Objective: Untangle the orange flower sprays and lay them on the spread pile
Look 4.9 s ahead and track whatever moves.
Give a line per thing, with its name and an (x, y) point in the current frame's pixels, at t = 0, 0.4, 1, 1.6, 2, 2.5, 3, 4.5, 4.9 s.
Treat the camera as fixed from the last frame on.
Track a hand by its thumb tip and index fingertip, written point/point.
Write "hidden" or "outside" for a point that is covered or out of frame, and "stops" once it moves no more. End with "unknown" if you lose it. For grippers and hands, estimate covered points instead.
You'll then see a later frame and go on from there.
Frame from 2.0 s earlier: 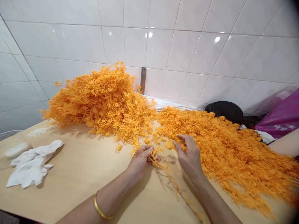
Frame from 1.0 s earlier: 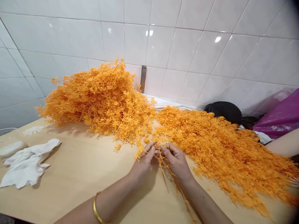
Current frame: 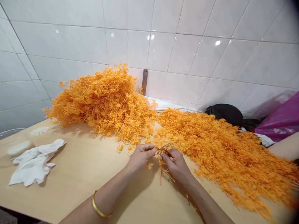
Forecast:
orange flower spray with long branching stem: (165, 168) (162, 168) (159, 178) (166, 183) (162, 186) (165, 181) (164, 187) (159, 185) (160, 184)
left hand: (159, 150)/(160, 152) (153, 151)/(150, 147) (150, 141)/(151, 145) (160, 151)/(156, 156) (158, 150)/(151, 153) (156, 148)/(154, 150) (158, 153)/(157, 156) (160, 150)/(159, 156) (162, 150)/(162, 153)
right hand: (161, 153)/(160, 156) (156, 162)/(160, 166) (155, 170)/(158, 178) (161, 152)/(165, 161) (186, 137)/(185, 145) (165, 150)/(166, 146) (185, 138)/(187, 144) unknown

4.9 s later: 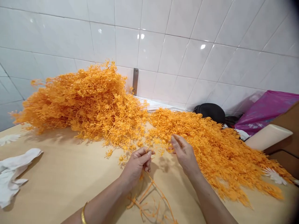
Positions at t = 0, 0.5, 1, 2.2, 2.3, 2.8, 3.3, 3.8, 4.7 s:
orange flower spray with long branching stem: (152, 188) (157, 187) (158, 189) (160, 186) (151, 188) (139, 198) (138, 198) (136, 202) (141, 205)
left hand: (153, 153)/(154, 155) (156, 155)/(156, 160) (158, 160)/(153, 166) (152, 152)/(152, 153) (153, 152)/(153, 152) (155, 154)/(151, 157) (154, 153)/(151, 156) (152, 152)/(149, 157) (157, 161)/(156, 167)
right hand: (172, 139)/(171, 136) (158, 151)/(156, 154) (156, 151)/(155, 158) (157, 149)/(157, 155) (158, 149)/(159, 158) (155, 149)/(157, 156) (154, 150)/(158, 160) (174, 138)/(171, 143) (167, 143)/(166, 145)

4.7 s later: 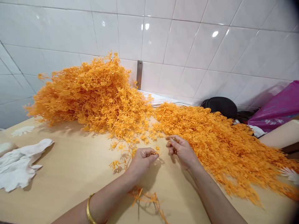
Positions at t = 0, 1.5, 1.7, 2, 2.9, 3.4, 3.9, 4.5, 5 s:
orange flower spray with long branching stem: (144, 195) hidden hidden (144, 195) (144, 195) (144, 195) (144, 195) (138, 195) (156, 178)
right hand: (171, 137)/(171, 139) (215, 149)/(213, 139) (216, 150)/(215, 139) (212, 154)/(204, 141) (162, 133)/(160, 127) (162, 147)/(156, 140) (164, 148)/(162, 151) (136, 216)/(132, 182) (160, 147)/(153, 149)

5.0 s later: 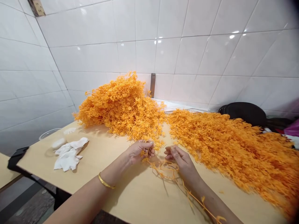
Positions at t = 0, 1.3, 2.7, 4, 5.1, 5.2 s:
orange flower spray with long branching stem: (168, 174) (180, 180) (187, 179) (180, 175) (158, 184) (152, 188)
left hand: (155, 144)/(153, 149) (170, 144)/(167, 151) (166, 139)/(168, 144) (170, 146)/(170, 144) stops
right hand: (172, 149)/(166, 151) (190, 140)/(192, 145) (209, 132)/(208, 131) (181, 143)/(180, 140) (168, 180)/(159, 160) (158, 190)/(155, 177)

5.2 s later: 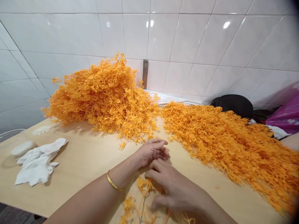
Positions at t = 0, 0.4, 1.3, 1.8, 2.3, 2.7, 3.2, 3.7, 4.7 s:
orange flower spray with long branching stem: (147, 202) (166, 168) (157, 175) (153, 178) (148, 175) (155, 176) (160, 177) (167, 177) (153, 179)
left hand: (166, 142)/(168, 143) (154, 131)/(155, 134) (167, 142)/(167, 144) (167, 141)/(164, 148) (163, 136)/(159, 145) (169, 143)/(165, 152) (165, 141)/(164, 149) (170, 144)/(166, 153) (170, 146)/(166, 147)
right hand: (154, 200)/(150, 184) (171, 147)/(173, 152) (167, 150)/(169, 145) (172, 152)/(170, 157) (176, 157)/(170, 155) (170, 144)/(171, 149) (183, 135)/(179, 137) (180, 135)/(183, 146) (165, 149)/(165, 146)

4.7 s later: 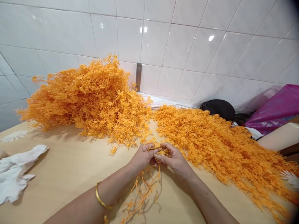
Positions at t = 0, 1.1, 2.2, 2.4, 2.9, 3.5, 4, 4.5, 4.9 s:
orange flower spray with long branching stem: (146, 185) (139, 189) (136, 194) (136, 194) (149, 192) (155, 194) (154, 196) (148, 205) (147, 193)
left hand: (163, 150)/(158, 151) (168, 156)/(164, 164) (161, 146)/(160, 156) (162, 148)/(162, 158) (161, 146)/(160, 154) (167, 155)/(161, 160) (168, 157)/(165, 163) (166, 155)/(160, 160) (160, 151)/(160, 153)

